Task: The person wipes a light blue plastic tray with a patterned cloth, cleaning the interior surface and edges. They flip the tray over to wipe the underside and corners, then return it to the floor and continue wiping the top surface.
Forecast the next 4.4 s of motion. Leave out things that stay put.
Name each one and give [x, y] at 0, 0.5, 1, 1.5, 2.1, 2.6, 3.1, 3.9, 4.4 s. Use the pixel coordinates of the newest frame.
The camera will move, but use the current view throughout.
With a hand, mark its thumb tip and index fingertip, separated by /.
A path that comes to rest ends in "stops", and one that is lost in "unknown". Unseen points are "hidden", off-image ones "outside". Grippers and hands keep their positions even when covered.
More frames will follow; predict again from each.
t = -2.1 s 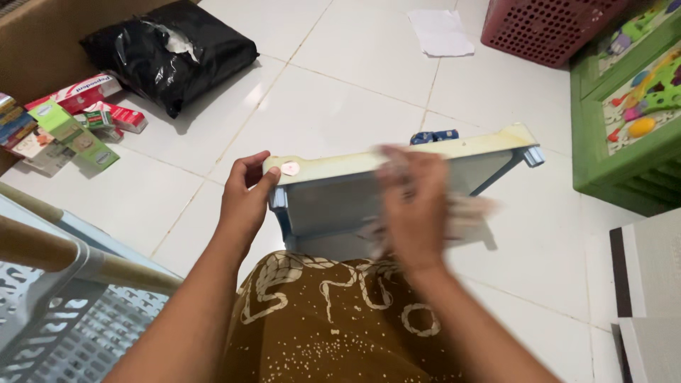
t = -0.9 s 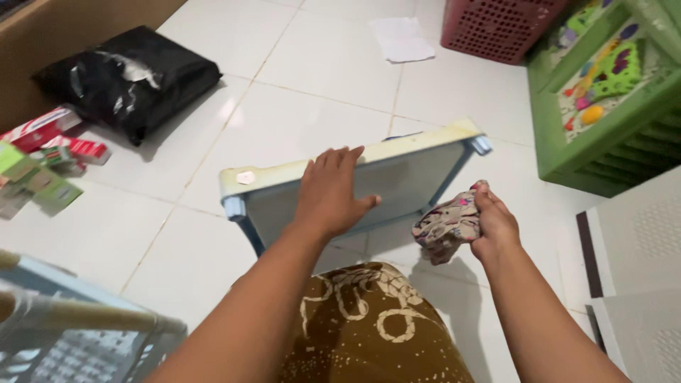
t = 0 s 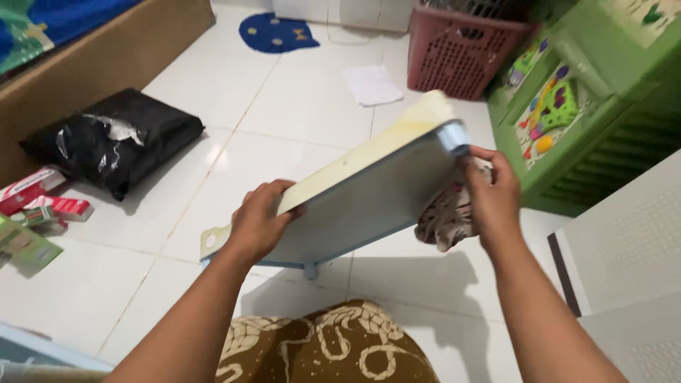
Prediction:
light blue plastic tray: [351, 202] [291, 195] [256, 213] [332, 201] [314, 188] [271, 228] [312, 203] [313, 186] [292, 211]
beige floral cloth: [445, 216] [363, 212] [309, 208] [224, 201] [246, 200] [289, 206] [371, 170] [455, 125] [389, 191]
left hand: [305, 208]/[297, 189] [228, 125]/[243, 105] [171, 128]/[208, 137] [166, 157]/[195, 155] [148, 176]/[174, 175] [258, 199]/[228, 124] [322, 182]/[280, 151] [285, 171]/[281, 143] [287, 199]/[262, 155]
right hand: [465, 157]/[468, 148] [370, 143]/[379, 135] [291, 103]/[317, 87] [158, 178]/[160, 146] [174, 170]/[176, 146] [241, 143]/[249, 125] [344, 111]/[357, 98] [461, 41]/[447, 39] [354, 96]/[345, 101]

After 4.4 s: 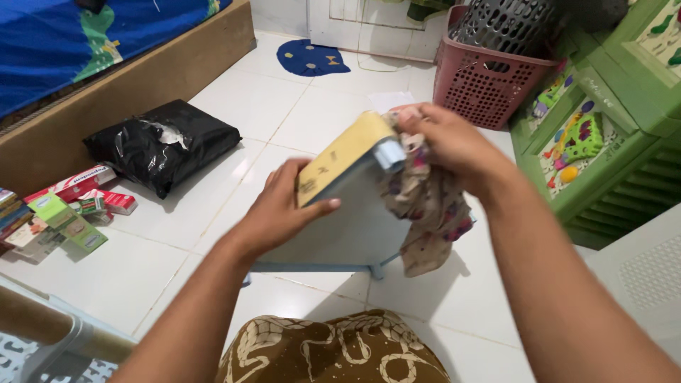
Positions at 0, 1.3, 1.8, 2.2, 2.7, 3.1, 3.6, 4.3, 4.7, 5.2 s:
light blue plastic tray: [338, 213] [319, 238] [297, 238] [289, 293] [294, 288] [294, 277] [298, 277] [302, 267] [306, 273] [307, 273]
beige floral cloth: [428, 202] [433, 238] [406, 256] [322, 259] [284, 268] [328, 255] [286, 243] [280, 227] [300, 214] [301, 214]
left hand: [336, 201]/[317, 161] [250, 224]/[237, 188] [249, 176]/[233, 181] [215, 224]/[217, 234] [197, 211]/[205, 247] [198, 217]/[200, 248] [203, 211]/[210, 245] [213, 203]/[220, 235] [216, 203]/[226, 237] [222, 199]/[213, 228]
right hand: [404, 115]/[394, 120] [441, 193]/[439, 190] [421, 204]/[416, 202] [314, 206]/[303, 201] [274, 256]/[262, 239] [309, 230]/[311, 220] [261, 221]/[259, 205] [252, 217]/[250, 202] [234, 217]/[236, 208] [238, 209]/[249, 201]

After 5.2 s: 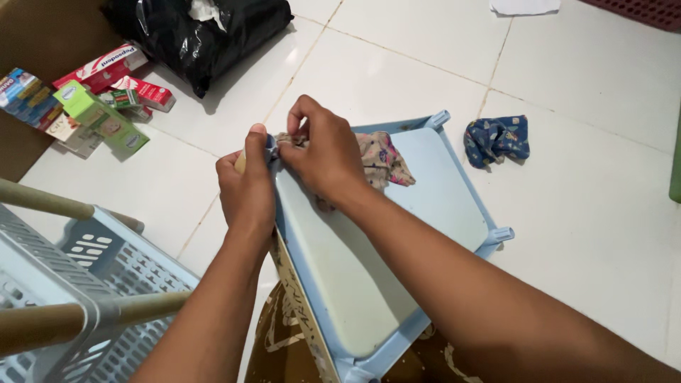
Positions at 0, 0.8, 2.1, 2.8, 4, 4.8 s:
light blue plastic tray: [367, 243] [369, 239] [372, 221] [370, 221] [373, 221] [363, 218]
beige floral cloth: [370, 162] [362, 150] [383, 146] [402, 149] [413, 158] [432, 159]
left hand: [258, 130]/[247, 160] [256, 129]/[254, 166] [261, 128]/[274, 174] [260, 134]/[273, 180] [266, 131]/[281, 181] [250, 117]/[265, 164]
right hand: [280, 144]/[297, 133] [287, 148]/[300, 141] [318, 144]/[332, 134] [321, 148]/[339, 132] [344, 147]/[343, 143] [411, 138]/[410, 136]

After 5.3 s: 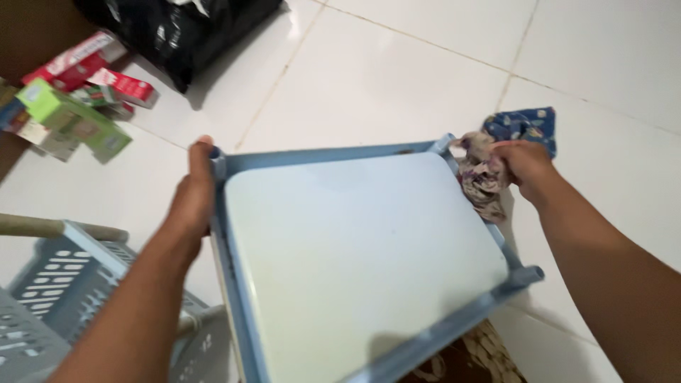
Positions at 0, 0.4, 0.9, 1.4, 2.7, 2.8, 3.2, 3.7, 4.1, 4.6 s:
light blue plastic tray: [356, 253] [346, 245] [347, 257] [378, 326] outside outside outside outside outside outside
beige floral cloth: [479, 176] [498, 198] [496, 206] [612, 299] outside outside outside outside outside [609, 312]
left hand: [205, 142]/[233, 181] [205, 131]/[205, 165] [318, 152]/[305, 158] [336, 194]/[320, 208] [451, 308]/[408, 265] [446, 306]/[403, 262] [446, 307]/[406, 262] [445, 309]/[404, 262] [449, 309]/[408, 262] [456, 313]/[417, 275]
right hand: [497, 149]/[496, 149] [493, 170]/[493, 184] [481, 220]/[492, 213] [575, 292]/[600, 291] [633, 355]/[666, 316] outside outside outside outside [660, 333]/[603, 311]

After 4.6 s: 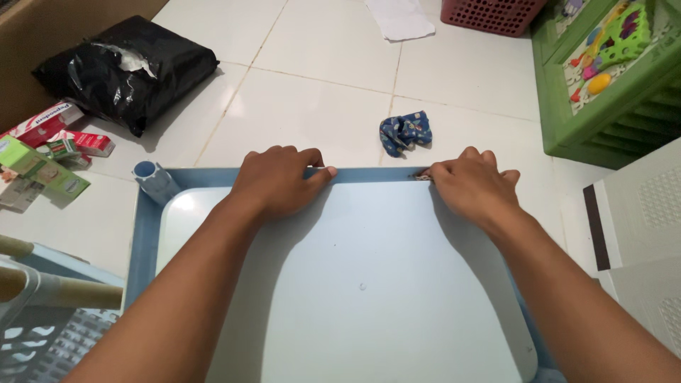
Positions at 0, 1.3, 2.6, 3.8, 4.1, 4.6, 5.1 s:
beige floral cloth: [428, 176] [426, 175] [478, 200] [430, 178] [438, 177] [429, 180] [439, 178]
right hand: [444, 171]/[431, 182] [426, 181]/[428, 191] [378, 185]/[372, 188] [441, 183]/[437, 188] [447, 183]/[448, 191] [438, 189]/[431, 187] [442, 186]/[439, 191]

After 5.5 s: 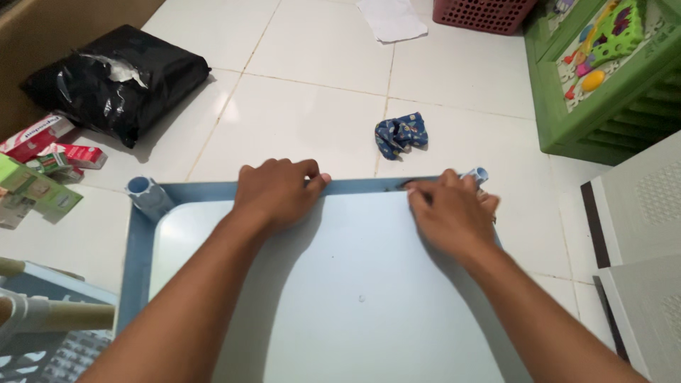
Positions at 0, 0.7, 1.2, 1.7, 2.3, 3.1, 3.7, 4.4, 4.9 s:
light blue plastic tray: [338, 303] [324, 299] [333, 301] [353, 305] [325, 345] [316, 186] [272, 154] [277, 119] [326, 262]
beige floral cloth: [484, 202] [514, 206] [518, 211] [533, 192] [497, 197] [497, 277] [466, 258] [488, 245] outside
left hand: [326, 175]/[315, 183] [315, 174]/[304, 179] [338, 166]/[320, 169] [355, 162]/[328, 167] [311, 184]/[282, 197] [307, 219]/[301, 186] [280, 185]/[267, 152] outside [281, 91]/[243, 109]
right hand: [419, 194]/[417, 193] [517, 177]/[511, 174] [518, 184]/[506, 184] [534, 169]/[514, 161] [502, 175]/[485, 173] [532, 219]/[515, 209] [462, 192]/[453, 189] [514, 163]/[502, 156] outside

